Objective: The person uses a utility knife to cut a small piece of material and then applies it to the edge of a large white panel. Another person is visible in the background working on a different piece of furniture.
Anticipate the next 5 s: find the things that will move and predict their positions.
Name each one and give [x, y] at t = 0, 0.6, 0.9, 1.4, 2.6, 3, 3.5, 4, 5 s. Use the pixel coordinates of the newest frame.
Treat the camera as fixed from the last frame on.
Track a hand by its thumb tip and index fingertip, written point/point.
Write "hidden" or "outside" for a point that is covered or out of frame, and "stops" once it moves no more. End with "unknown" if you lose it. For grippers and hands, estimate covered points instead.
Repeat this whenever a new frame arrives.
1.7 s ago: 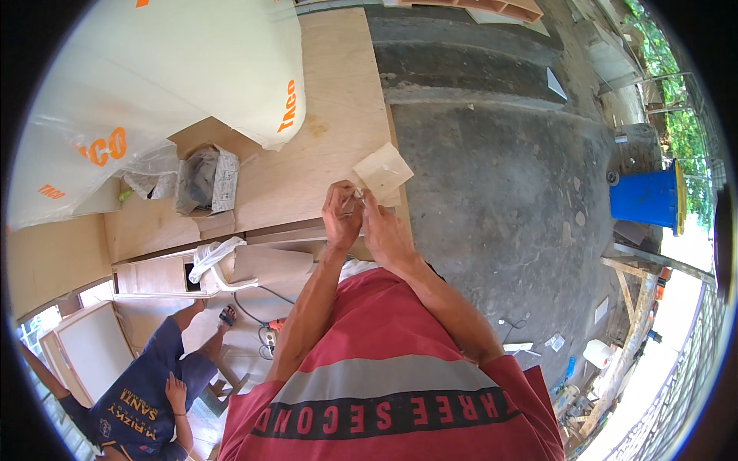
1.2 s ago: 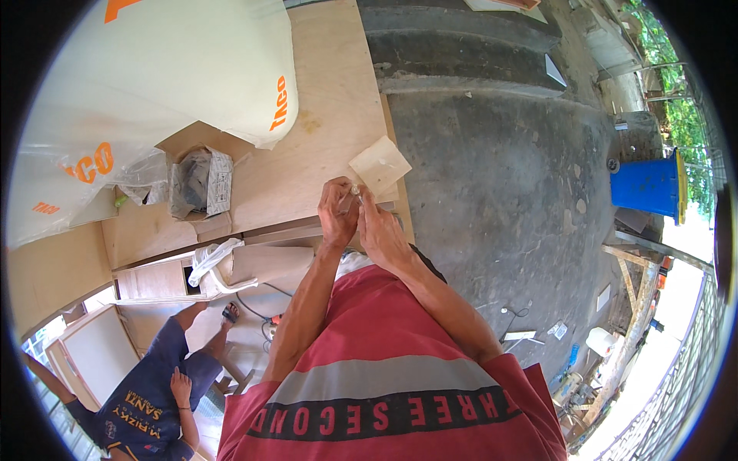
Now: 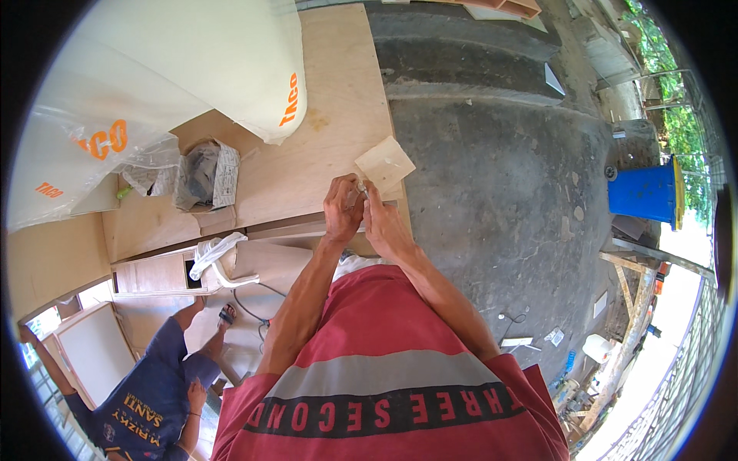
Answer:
red utility knife: [367, 196] [430, 205] [463, 224] [461, 230] [423, 255] [425, 254] [428, 241] [470, 255] [458, 247]
small whitish glue bottle: [353, 196] [387, 196] [420, 216] [433, 219] [397, 254] [402, 256] [407, 244] [412, 231] [424, 239]
left hand: [361, 194]/[357, 185] [388, 196]/[397, 180] [406, 212]/[421, 193] [422, 218]/[438, 202] [394, 258]/[397, 241] [400, 257]/[397, 245] [406, 247]/[403, 234] [407, 237]/[409, 218] [432, 241]/[430, 222]
right hand: [365, 204]/[368, 180] [429, 218]/[421, 212] [459, 241]/[451, 233] [455, 246]/[452, 240] [413, 275]/[419, 261] [416, 275]/[422, 261] [424, 261]/[428, 250] [473, 241]/[451, 262] [448, 262]/[442, 234]

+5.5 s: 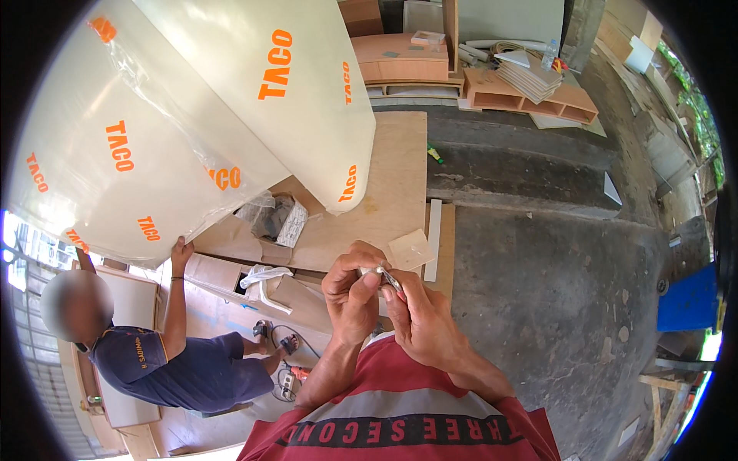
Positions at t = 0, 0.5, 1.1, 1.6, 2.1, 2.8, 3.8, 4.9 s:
red utility knife: [395, 286] [395, 287] [456, 264] [425, 281] [423, 280] [392, 311] [383, 329] [388, 332]
small whitish glue bottle: [371, 273] [374, 275] [358, 272] [370, 281] [364, 275] [344, 285] [350, 314] [353, 317]
left hand: [374, 277]/[377, 265] [379, 280]/[379, 267] [357, 275]/[364, 262] [355, 275]/[370, 267] [346, 267]/[361, 258] [365, 306]/[365, 288] [360, 336]/[359, 308] [362, 335]/[364, 308]
right hand: [383, 298]/[385, 274] [386, 294]/[386, 274] [428, 266]/[434, 249] [408, 285]/[399, 278] [418, 297]/[409, 264] [394, 331]/[387, 295] [401, 345]/[385, 313] [396, 343]/[392, 320]

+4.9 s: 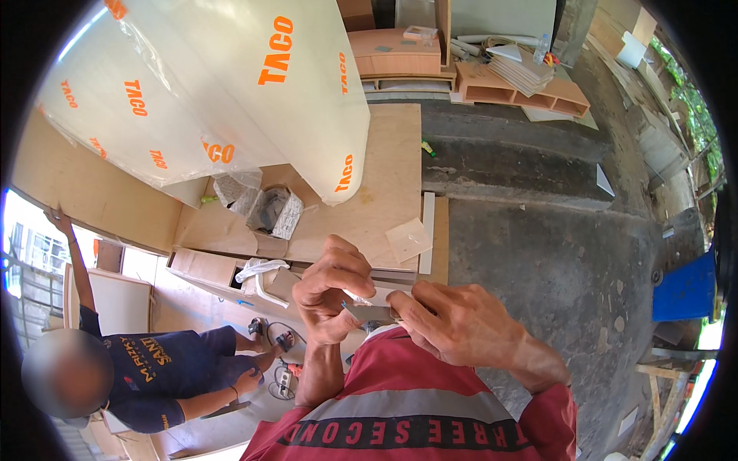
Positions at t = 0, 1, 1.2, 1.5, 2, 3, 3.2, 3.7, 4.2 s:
red utility knife: [394, 315] [402, 298] [402, 299] [400, 301] [403, 299] [398, 301] [396, 301] [403, 331] [404, 295]
small whitish glue bottle: [359, 298] [366, 285] [364, 285] [364, 284] [367, 283] [366, 288] [366, 287] [371, 277] [375, 276]
left hand: [369, 317]/[370, 290] [381, 300]/[375, 279] [379, 298]/[371, 279] [380, 299]/[372, 279] [383, 298]/[374, 280] [382, 305]/[374, 284] [380, 303]/[377, 282] [384, 293]/[381, 272] [379, 291]/[380, 269]
right hand: [403, 326]/[398, 301] [399, 314]/[387, 288] [400, 314]/[383, 290] [398, 315]/[380, 293] [400, 314]/[381, 286] [395, 316]/[380, 291] [392, 316]/[379, 293] [406, 336]/[388, 342] [409, 311]/[394, 274]

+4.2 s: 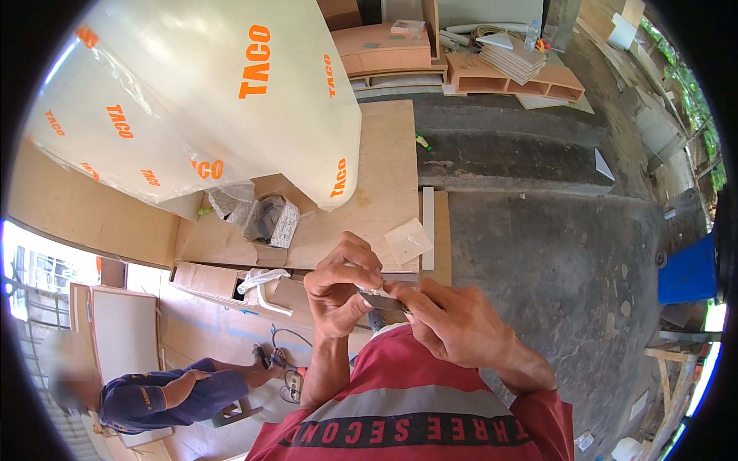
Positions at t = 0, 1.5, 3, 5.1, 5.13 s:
right hand: [410, 322]/[392, 286] [408, 309]/[396, 271] [404, 324]/[391, 300] [402, 321]/[383, 299] [402, 320]/[383, 298]

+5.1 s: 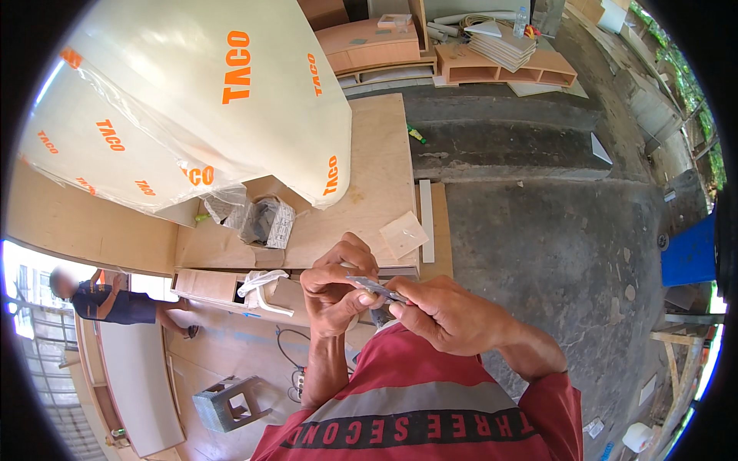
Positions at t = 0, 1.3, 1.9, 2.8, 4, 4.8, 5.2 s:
red utility knife: [401, 298] [408, 290] [400, 297] [396, 290] [426, 274] [438, 204] [435, 206]
small whitish glue bottle: [367, 289] [377, 285] [370, 282] [371, 278] [372, 272] [364, 266] [364, 270]
left hand: [376, 301]/[371, 283] [383, 293]/[376, 279] [376, 296]/[373, 273] [386, 294]/[380, 273] [394, 280]/[389, 265] [356, 260]/[376, 258] [344, 246]/[376, 253]
right hand: [394, 310]/[375, 289] [396, 303]/[396, 311] [405, 307]/[392, 278] [400, 301]/[395, 272] [405, 277]/[391, 261] [405, 226]/[421, 224] [393, 230]/[406, 228]

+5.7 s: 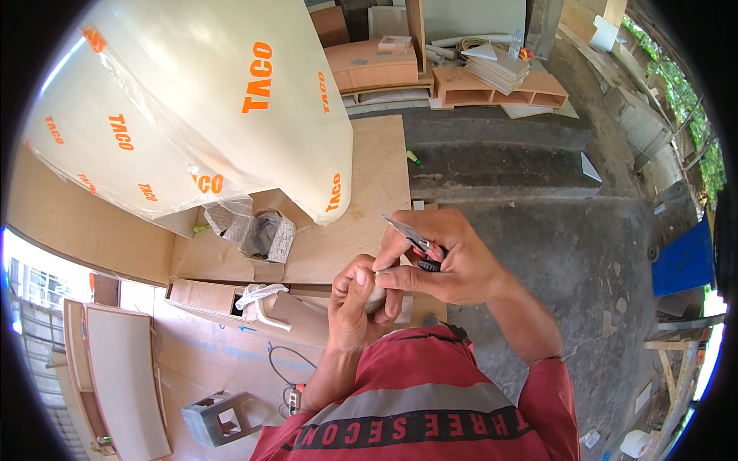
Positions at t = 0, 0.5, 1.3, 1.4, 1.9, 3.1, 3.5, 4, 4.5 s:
red utility knife: [429, 249] [439, 219] [410, 270] [410, 270] [405, 266] [457, 203] [423, 258] [404, 269] [404, 270]
small whitish glue bottle: [376, 294] [371, 292] [372, 290] [372, 291] [373, 288] [364, 291] [368, 280] [371, 286] [371, 287]
left hand: [354, 266]/[384, 277] [353, 275]/[381, 283] [361, 269]/[378, 260] [361, 269]/[378, 261] [363, 265]/[379, 257] [352, 272]/[370, 267] [358, 265]/[376, 261] stops
right hand: [383, 281]/[383, 267] [407, 238]/[408, 248] [408, 273]/[415, 257] [407, 273]/[414, 256] [408, 270]/[414, 256] [445, 216]/[458, 209] [417, 259]/[430, 250] [405, 274]/[415, 263] [403, 271]/[416, 261]

